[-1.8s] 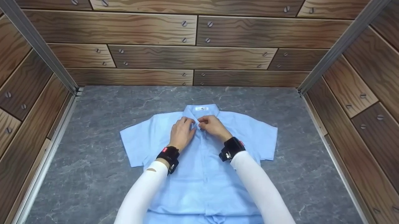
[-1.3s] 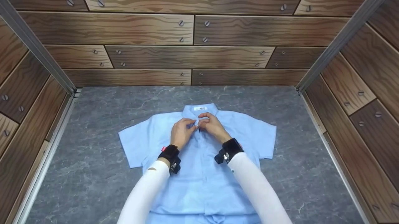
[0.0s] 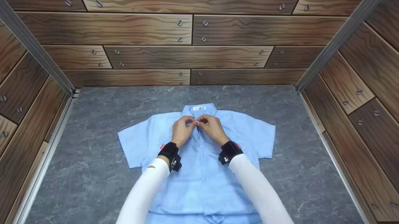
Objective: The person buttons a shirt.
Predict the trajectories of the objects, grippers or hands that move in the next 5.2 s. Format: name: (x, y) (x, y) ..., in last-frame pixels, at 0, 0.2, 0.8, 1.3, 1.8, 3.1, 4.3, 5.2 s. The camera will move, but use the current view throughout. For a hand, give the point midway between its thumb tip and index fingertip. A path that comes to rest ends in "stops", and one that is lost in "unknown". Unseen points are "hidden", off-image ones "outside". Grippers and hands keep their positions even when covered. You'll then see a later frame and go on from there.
right hand: (203, 125) (204, 124) (208, 120) (205, 125) (214, 125) (214, 127) (207, 127) (208, 127)

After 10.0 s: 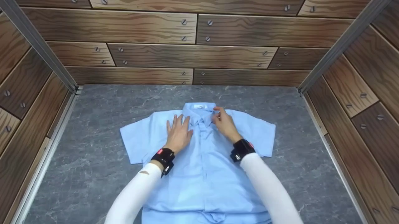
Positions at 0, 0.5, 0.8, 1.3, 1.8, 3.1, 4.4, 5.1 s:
right hand: (219, 117) (224, 134) (225, 131) (225, 128) (217, 127) (210, 129) (212, 130) (214, 131)

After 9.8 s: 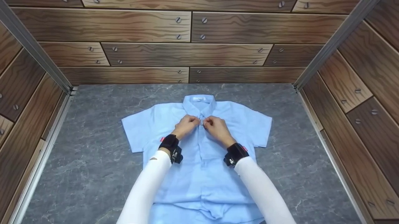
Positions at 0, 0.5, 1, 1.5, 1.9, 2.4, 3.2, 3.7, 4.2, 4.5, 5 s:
left hand: (206, 126) (203, 123) (206, 124) (204, 123) (200, 124) (198, 136) (200, 133) unknown
right hand: (210, 125) (210, 126) (209, 142) (210, 140) (211, 135) (212, 131) (211, 129) (208, 137) (212, 134) stops

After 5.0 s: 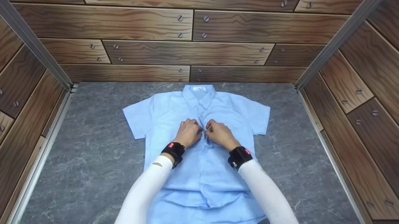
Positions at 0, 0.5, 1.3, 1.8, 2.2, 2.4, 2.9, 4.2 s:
left hand: (207, 135) (207, 134) (207, 126) (206, 129) (206, 129) (206, 130) (207, 129) (208, 133)

